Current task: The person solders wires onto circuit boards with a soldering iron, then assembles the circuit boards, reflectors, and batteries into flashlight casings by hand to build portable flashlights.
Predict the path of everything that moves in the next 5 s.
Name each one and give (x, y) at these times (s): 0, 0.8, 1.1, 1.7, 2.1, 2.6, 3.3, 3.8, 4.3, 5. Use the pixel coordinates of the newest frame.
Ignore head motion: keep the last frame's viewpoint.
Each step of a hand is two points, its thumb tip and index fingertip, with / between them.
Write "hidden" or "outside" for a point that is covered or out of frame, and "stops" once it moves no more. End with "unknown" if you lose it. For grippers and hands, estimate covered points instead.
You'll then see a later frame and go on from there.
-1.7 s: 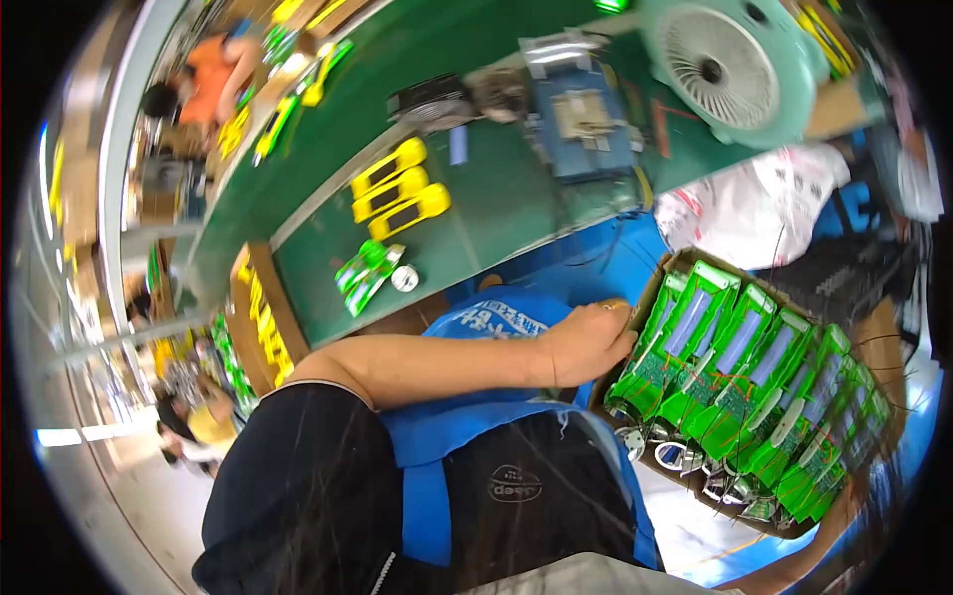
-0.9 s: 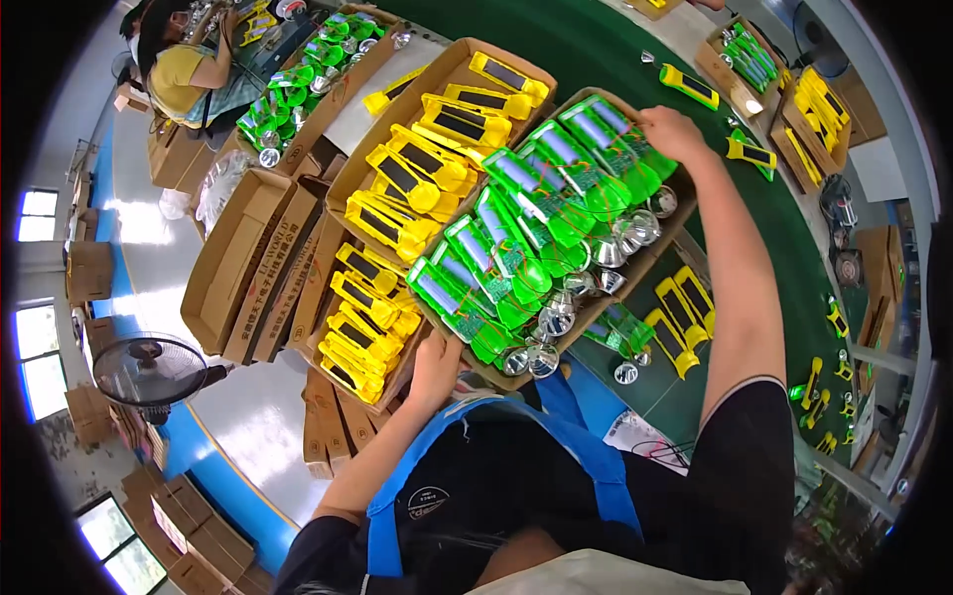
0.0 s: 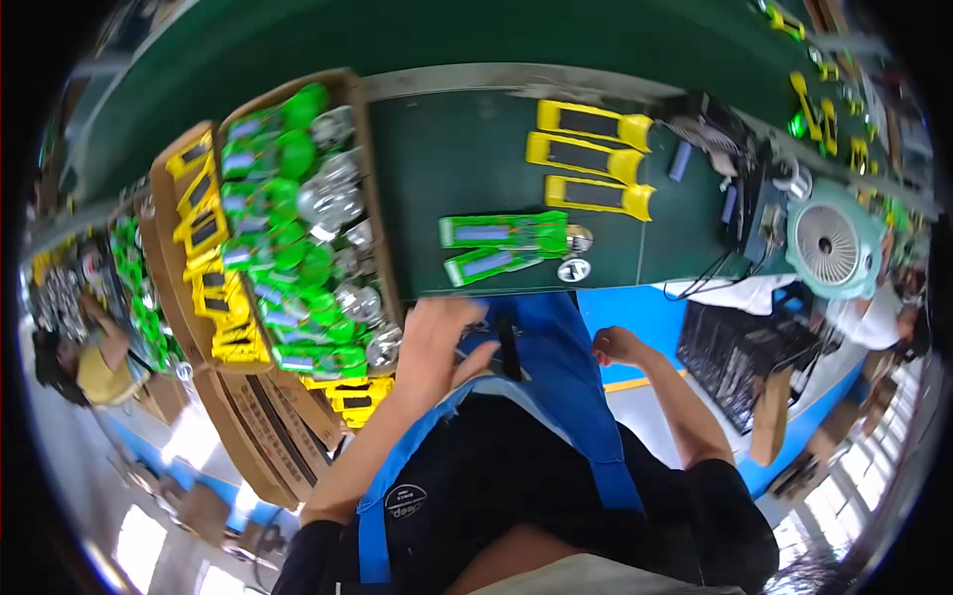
green flashlight casing with circuit board: (496, 263) (479, 202) (500, 200) (498, 227) (506, 232) (595, 254) (606, 251) stops
green flashlight casing with circuit board: (503, 231) (496, 169) (513, 175) (442, 120) (443, 139) stops
soldering iron: (740, 208) (740, 208) (740, 208) (740, 208) (747, 195) (722, 211) (671, 275) (655, 280) (652, 280) (694, 264)
left hand: (481, 353)/(466, 314) (521, 189)/(537, 138) (542, 207)/(556, 153) (490, 147)/(463, 112) (524, 273)/(533, 231) (583, 278)/(608, 252) (611, 257)/(612, 250) (603, 265)/(608, 264) stops
right hand: (590, 341)/(589, 350) (565, 276)/(563, 268) (592, 201)/(592, 193) (685, 288)/(677, 287) (757, 231)/(748, 213) (732, 275)/(728, 242) (694, 287)/(689, 277) (664, 284)/(672, 281) (659, 289)/(669, 284) (698, 287)/(705, 268)

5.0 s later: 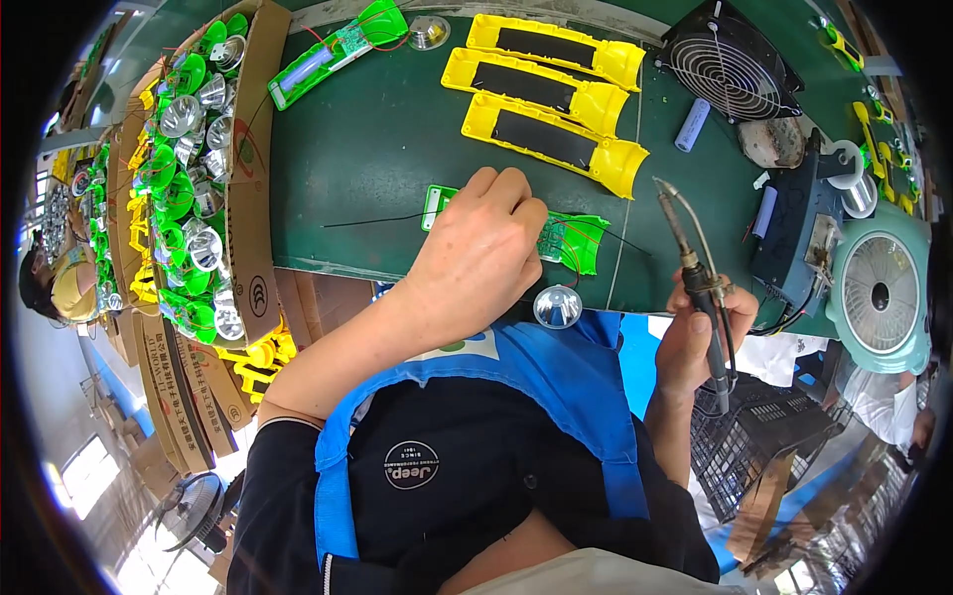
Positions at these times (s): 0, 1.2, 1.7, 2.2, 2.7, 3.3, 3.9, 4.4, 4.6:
green flashlight casing with circuit board: (529, 228) (470, 228) (470, 228) (470, 228) (470, 228) (470, 228) (478, 238) (505, 229) (506, 224)
yellow casing with solar panel: (554, 141) (573, 198) (567, 204) (568, 205) (564, 204) (568, 202) (555, 199) (540, 195) (540, 194)
soldering iron: (700, 290) (679, 224) (641, 226) (643, 227) (642, 229) (673, 227) (660, 179) (692, 237) (676, 243)
left hand: (516, 243)/(520, 236) (483, 171)/(478, 169) (503, 170)/(502, 168) (505, 168)/(503, 169) (505, 166)/(503, 168) (492, 179)/(499, 175) (542, 253)/(554, 241) (548, 213)/(556, 204) (546, 211)/(557, 202)
right hand: (698, 320)/(718, 288) (666, 238)/(683, 217) (635, 199)/(634, 200) (633, 198)/(632, 198) (637, 203)/(636, 203) (688, 239)/(682, 222) (666, 203)/(666, 180) (713, 229)/(699, 223) (687, 231)/(685, 223)

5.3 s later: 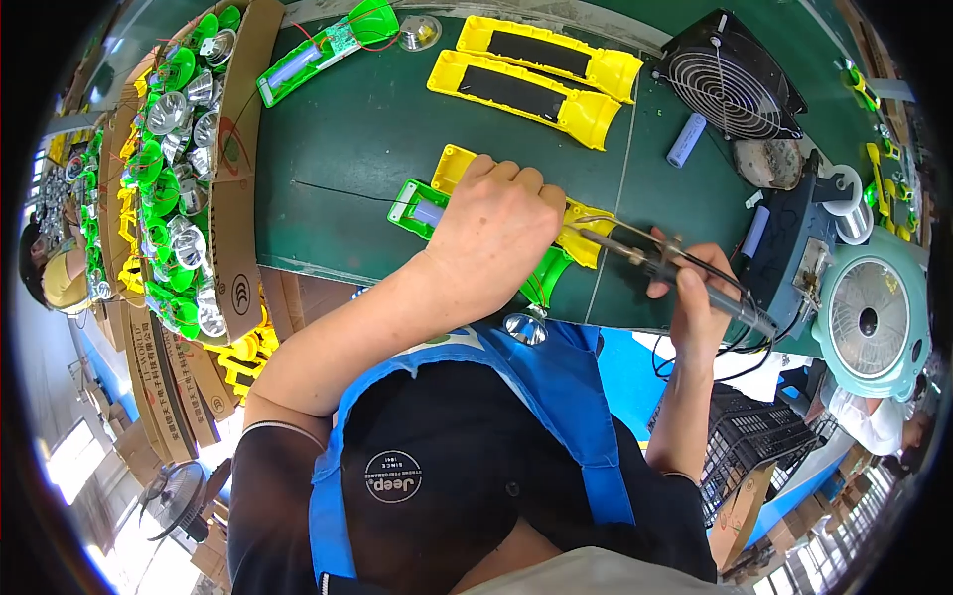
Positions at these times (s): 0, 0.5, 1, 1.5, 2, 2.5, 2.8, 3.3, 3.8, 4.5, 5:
green flashlight casing with circuit board: (476, 235) (476, 240) (468, 261) (468, 283) (488, 279) (487, 277) (495, 271) (455, 264) (450, 190) outside outside
green flashlight casing with circuit board: (326, 51) (326, 51) (326, 51) (326, 51) (326, 51) (326, 51) (326, 51) (326, 51) (326, 51) (325, 48) (476, 217)
yellow casing with solar panel: (524, 204) (521, 204) (520, 214) (517, 209) (517, 209) (517, 209) (517, 209) (508, 220) (401, 167) outside hidden
yellow casing with solar panel: (523, 97) (523, 97) (523, 97) (523, 97) (523, 97) (523, 97) (523, 97) (523, 97) (557, 149) (537, 146) (522, 109)
soldering iron: (673, 274) (623, 259) (654, 251) (653, 273) (615, 302) (608, 308) (633, 300) (648, 201) (670, 198) (628, 204) (615, 155)
left hand: (524, 222)/(532, 213) (530, 221)/(531, 215) (527, 233)/(524, 229) (418, 266)/(445, 251) (470, 278)/(473, 279) (470, 274)/(467, 276) (474, 269)/(475, 271) (447, 197)/(455, 170) (357, 228)/(329, 184) (307, 80)/(285, 28) (416, 258)/(442, 213)
right hand: (681, 267)/(679, 258) (612, 278)/(638, 246) (674, 273)/(672, 247) (673, 290)/(669, 267) (620, 294)/(619, 281) (605, 306)/(613, 288) (646, 302)/(644, 278) (626, 218)/(661, 178) (643, 200)/(674, 170) (602, 214)/(633, 180) (585, 150)/(611, 116)

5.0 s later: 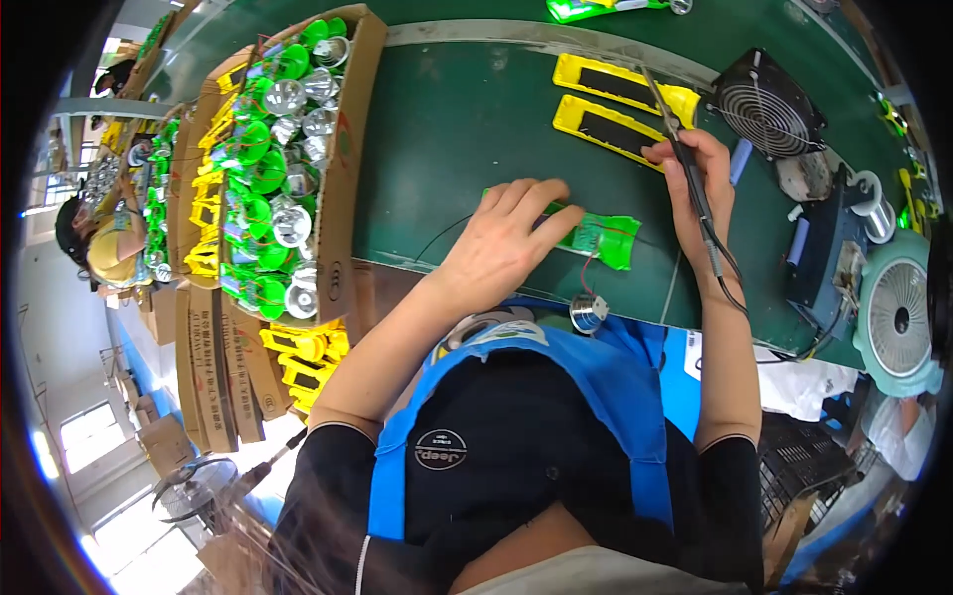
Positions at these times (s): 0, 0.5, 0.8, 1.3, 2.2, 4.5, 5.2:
yellow casing with solar panel: (614, 134) (631, 142) (631, 142) (631, 142) (631, 142) (628, 186) (649, 192)
soldering iron: (689, 167) (714, 293) (698, 293) (684, 294) (703, 271) (685, 211) (716, 231)
left hand: (535, 244)/(568, 203) (610, 216)/(618, 197) (597, 233)/(603, 226) (590, 236)/(593, 230) unknown
right hand: (668, 163)/(686, 137) (726, 306)/(723, 289) (707, 290)/(710, 283) (685, 289)/(694, 285) (704, 282)/(718, 267) (693, 205)/(691, 202) (726, 235)/(726, 223)

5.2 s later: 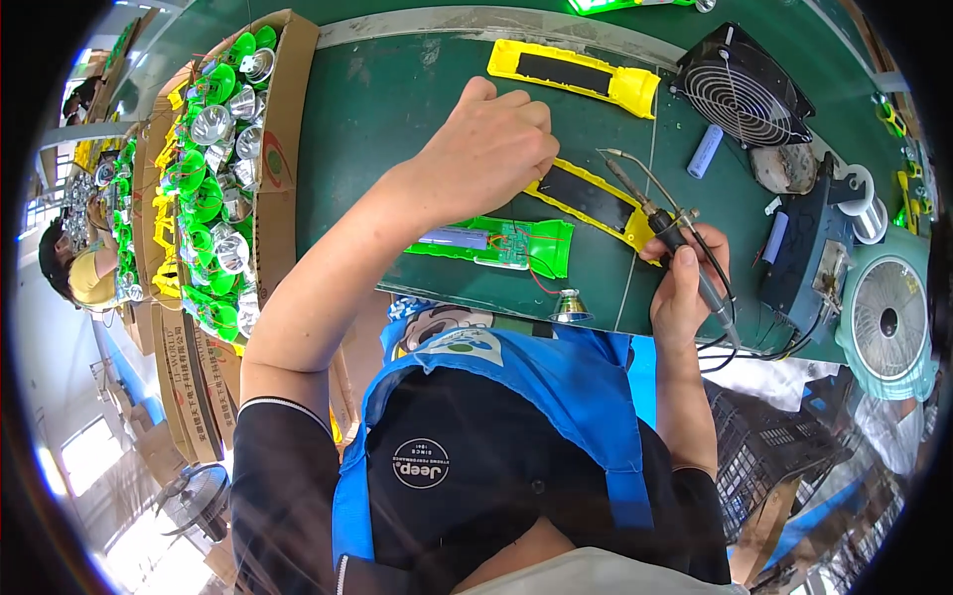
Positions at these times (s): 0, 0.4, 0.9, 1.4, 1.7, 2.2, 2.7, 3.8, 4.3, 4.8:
green flashlight casing with circuit board: (491, 242) (491, 242) (522, 259) (539, 225) (535, 214) (538, 213) (534, 215) (528, 252) (538, 246) (530, 239)
yellow casing with solar panel: (588, 199) (600, 203) (568, 203) (581, 182) (577, 184) stops
soldering iron: (673, 241) (674, 235) (647, 214) (722, 247) (714, 234) (705, 218) (740, 240) (688, 245) (666, 270) (657, 270)
left hand: (534, 166)/(529, 168) (542, 211)/(545, 200) (575, 254)/(589, 246) (589, 207)/(597, 201) (587, 197)/(595, 194) (585, 196)/(592, 191) (583, 197)/(590, 192) (473, 234)/(499, 208) (530, 251)/(534, 250) (537, 241)/(523, 242)
right hand: (685, 247)/(687, 230) (684, 246)/(689, 227) (665, 231)/(665, 206) (749, 257)/(732, 238) (722, 224)/(711, 218) (704, 213)/(704, 205) (751, 247)/(746, 228) (708, 263)/(702, 238) (673, 260)/(666, 249) (657, 261)/(658, 249)

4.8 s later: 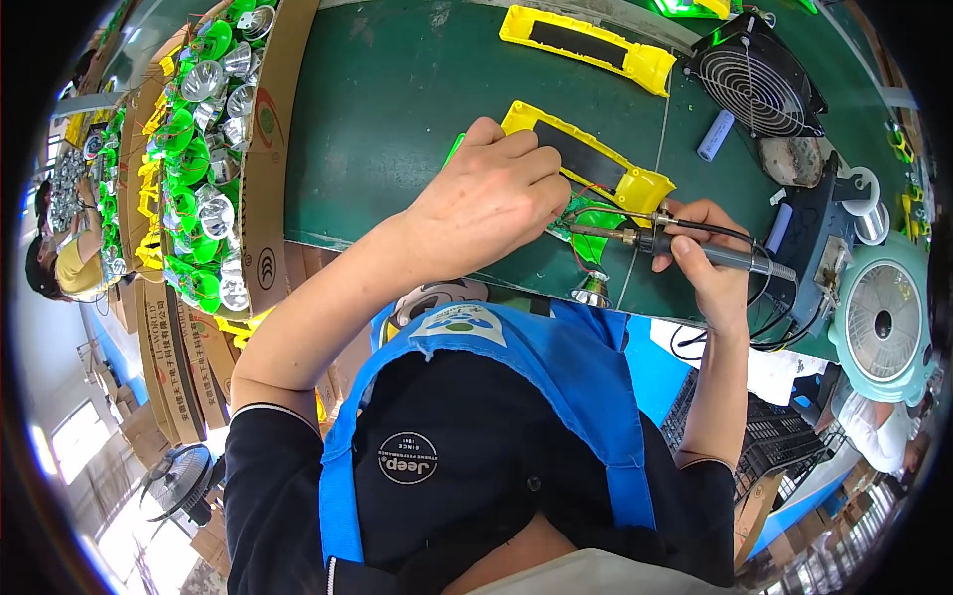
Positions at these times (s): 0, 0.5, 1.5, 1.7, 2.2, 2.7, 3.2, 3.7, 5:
green flashlight casing with circuit board: (543, 205) (556, 201) (462, 160) outside outside outside outside hidden hidden
green flashlight casing with circuit board: hidden hidden hidden hidden hidden (173, 110) (448, 182) (542, 183) (530, 171)
yellow casing with solar panel: (585, 158) (585, 158) (461, 117) outside outside outside outside hidden hidden
yellow casing with solar panel: (585, 46) (585, 46) (627, 127) (624, 130) (604, 165) (574, 176) (587, 123) (583, 102) (583, 102)
soldering iron: (673, 245) (702, 237) (706, 174) (714, 184) (689, 215) (639, 194) (698, 156) (704, 284) (662, 255)
left hand: (551, 208)/(536, 208) (546, 203)/(552, 201) (411, 198)/(391, 154) outside (296, 55)/(289, 7) (153, 133)/(160, 99) (374, 180)/(388, 136) (525, 226)/(554, 208) (525, 179)/(533, 168)
right hand: (675, 236)/(673, 225) (718, 237)/(707, 217) (695, 172)/(712, 142) (702, 186)/(720, 162) (681, 229)/(700, 196) (620, 194)/(641, 159) (699, 160)/(710, 136) (732, 301)/(716, 274) (676, 256)/(676, 242)

